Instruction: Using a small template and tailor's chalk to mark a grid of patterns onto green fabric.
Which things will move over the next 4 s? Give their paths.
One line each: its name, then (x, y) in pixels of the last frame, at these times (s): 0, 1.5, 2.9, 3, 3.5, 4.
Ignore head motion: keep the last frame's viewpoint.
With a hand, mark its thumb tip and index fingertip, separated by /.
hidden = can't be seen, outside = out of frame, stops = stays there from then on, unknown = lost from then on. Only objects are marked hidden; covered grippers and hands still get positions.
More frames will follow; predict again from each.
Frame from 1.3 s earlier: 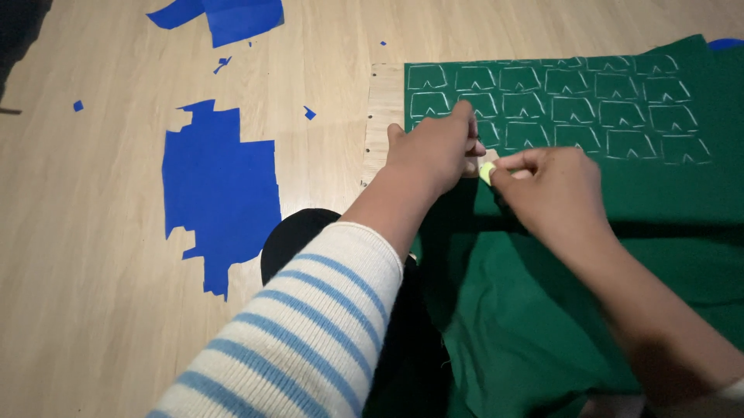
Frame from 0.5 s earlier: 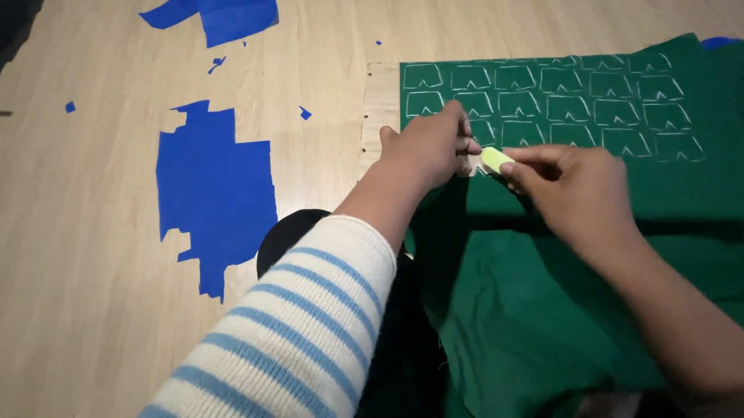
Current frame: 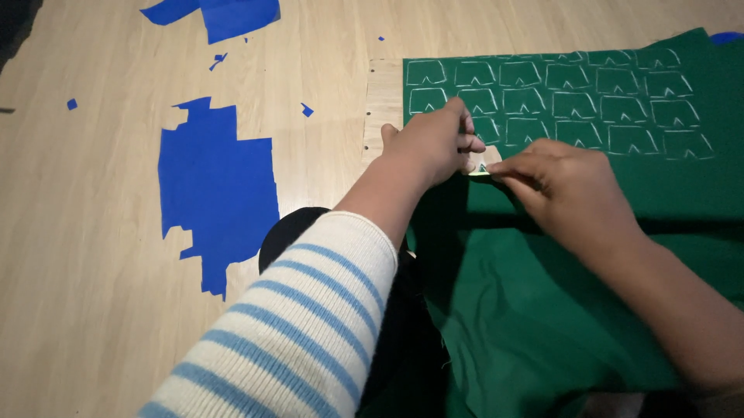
yellow tailor's chalk: (481, 174) (551, 129) (583, 124) stops
small cardboard shorts-shaped template: (482, 160) (482, 160) (535, 175) (540, 179) (532, 172) (523, 166)
left hand: (456, 158)/(466, 139) (450, 131)/(474, 140) (558, 210)/(551, 173) (568, 229)/(554, 185) (584, 250)/(541, 186) (572, 260)/(540, 179)
right hand: (499, 184)/(492, 166) (563, 145)/(565, 133) (591, 132)/(589, 131) stops

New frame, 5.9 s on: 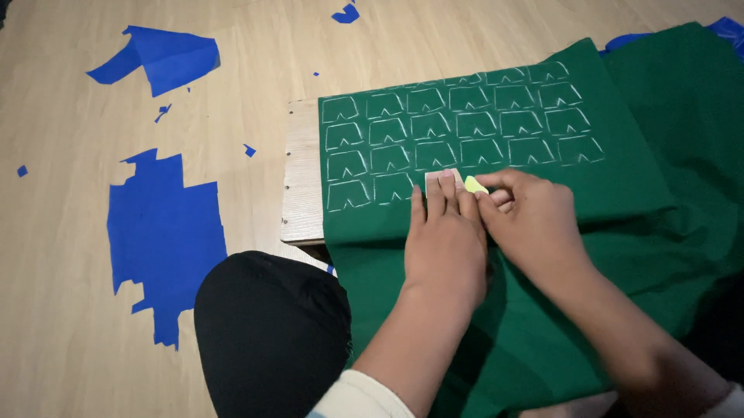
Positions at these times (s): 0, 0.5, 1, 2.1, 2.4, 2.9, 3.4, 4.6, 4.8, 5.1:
yellow tailor's chalk: (477, 187) (465, 169) (476, 184) (436, 165) (453, 161) (433, 165) (430, 165) (427, 171) (427, 166) hidden
left hand: (486, 266)/(465, 190) (487, 270)/(462, 188) (487, 270)/(461, 188) (486, 264)/(459, 183) (483, 264)/(459, 185) (486, 264)/(459, 186) (485, 266)/(457, 186) (486, 279)/(466, 210) (486, 276)/(468, 210) (494, 280)/(469, 214)
right hand: (483, 196)/(478, 182) (476, 176)/(468, 163) (487, 193)/(480, 181) (448, 161)/(436, 159) (462, 157)/(455, 155) (444, 161)/(434, 157) (440, 161)/(432, 159) (438, 160)/(430, 164) (436, 159)/(428, 163) (438, 169)/(435, 173)

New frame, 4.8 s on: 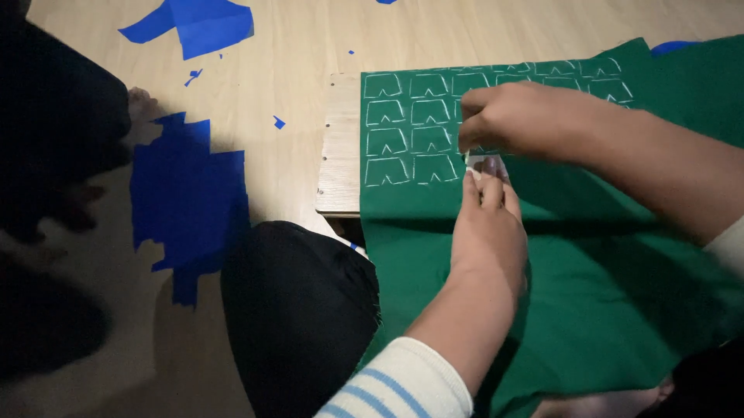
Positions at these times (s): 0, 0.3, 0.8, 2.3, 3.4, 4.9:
yellow tailor's chalk: (467, 153) hidden hidden (486, 154) hidden (511, 179)
left hand: (514, 270)/(501, 203) (525, 274)/(505, 206) (524, 274)/(503, 210) (512, 258)/(503, 173) (518, 265)/(503, 179) (489, 179)/(495, 177)
right hand: (479, 147)/(468, 150) (479, 157)/(475, 161) (495, 161)/(468, 153) (513, 148)/(493, 142) (495, 160)/(467, 152) (536, 191)/(522, 176)

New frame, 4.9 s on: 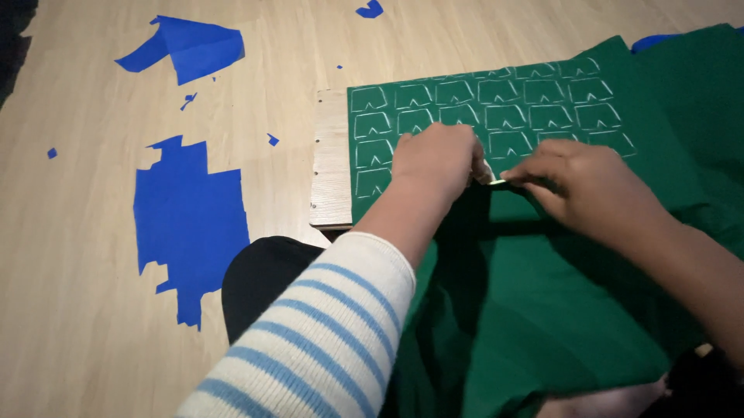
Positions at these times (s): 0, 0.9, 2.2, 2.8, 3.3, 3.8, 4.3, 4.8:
yellow tailor's chalk: (499, 181) (493, 183) (497, 181) (492, 181) (482, 177) stops
left hand: (477, 183)/(482, 180) (465, 185)/(483, 184) (458, 180)/(483, 185) (444, 178)/(472, 174) (446, 171)/(468, 161) stops
right hand: (524, 192)/(509, 178) (520, 197)/(508, 182) (519, 188)/(505, 171) (502, 189)/(497, 172) (504, 187)/(493, 178) (495, 183)/(487, 174) (497, 175)/(491, 175) (495, 172)/(489, 172)

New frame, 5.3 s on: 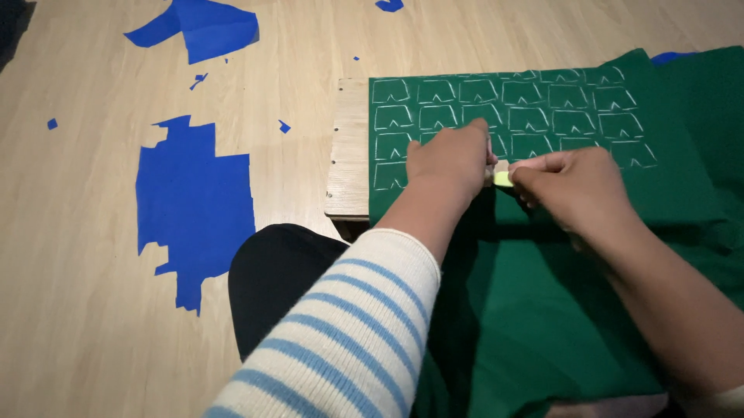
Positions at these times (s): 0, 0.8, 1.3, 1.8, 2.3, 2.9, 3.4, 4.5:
yellow tailor's chalk: (505, 179) (509, 173) (501, 182) (513, 179) (500, 185) (506, 174) (496, 185) (486, 193)
left hand: (469, 171)/(486, 165) (479, 175)/(485, 164) (471, 175)/(485, 164) (480, 175)/(484, 165) (464, 167)/(484, 164) (464, 173)/(484, 164) (453, 170)/(479, 164) (468, 174)/(478, 165)
right hand: (513, 172)/(511, 174) (523, 177)/(519, 163) (515, 194)/(509, 176) (523, 179)/(523, 170) (511, 179)/(505, 180) (519, 174)/(517, 164) (514, 190)/(512, 177) (501, 207)/(497, 196)

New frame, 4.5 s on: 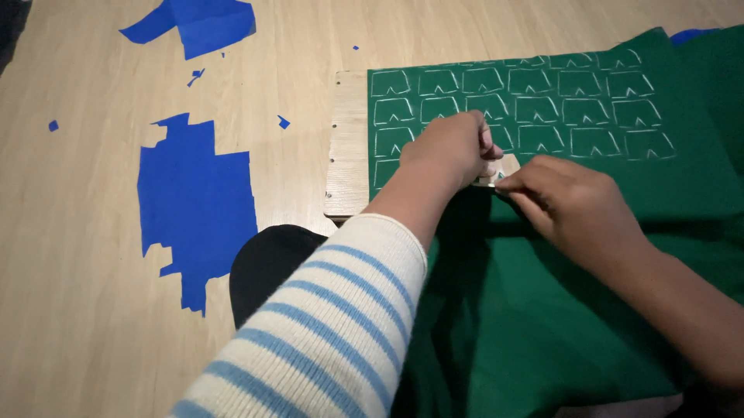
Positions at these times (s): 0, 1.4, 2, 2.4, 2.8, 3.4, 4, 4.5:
yellow tailor's chalk: (493, 186) (573, 128) (566, 129) (569, 131) (594, 123) (617, 121) (617, 122) (610, 122)
small cardboard shorts-shaped template: (499, 170) (503, 165) (512, 166) (546, 167) (557, 167) (553, 168) (551, 168) (545, 169)
left hand: (474, 166)/(485, 156) (465, 163)/(481, 155) (516, 189)/(507, 170) (591, 225)/(543, 172) (618, 242)/(557, 180) (596, 244)/(556, 184) (601, 251)/(557, 183) (581, 258)/(555, 177)
right hand: (509, 200)/(505, 189) (579, 138)/(582, 137) (583, 135)/(585, 128) (582, 136)/(583, 131) (607, 133)/(610, 130) (628, 131)/(631, 132) (629, 130)/(630, 131) (623, 132)/(624, 131)

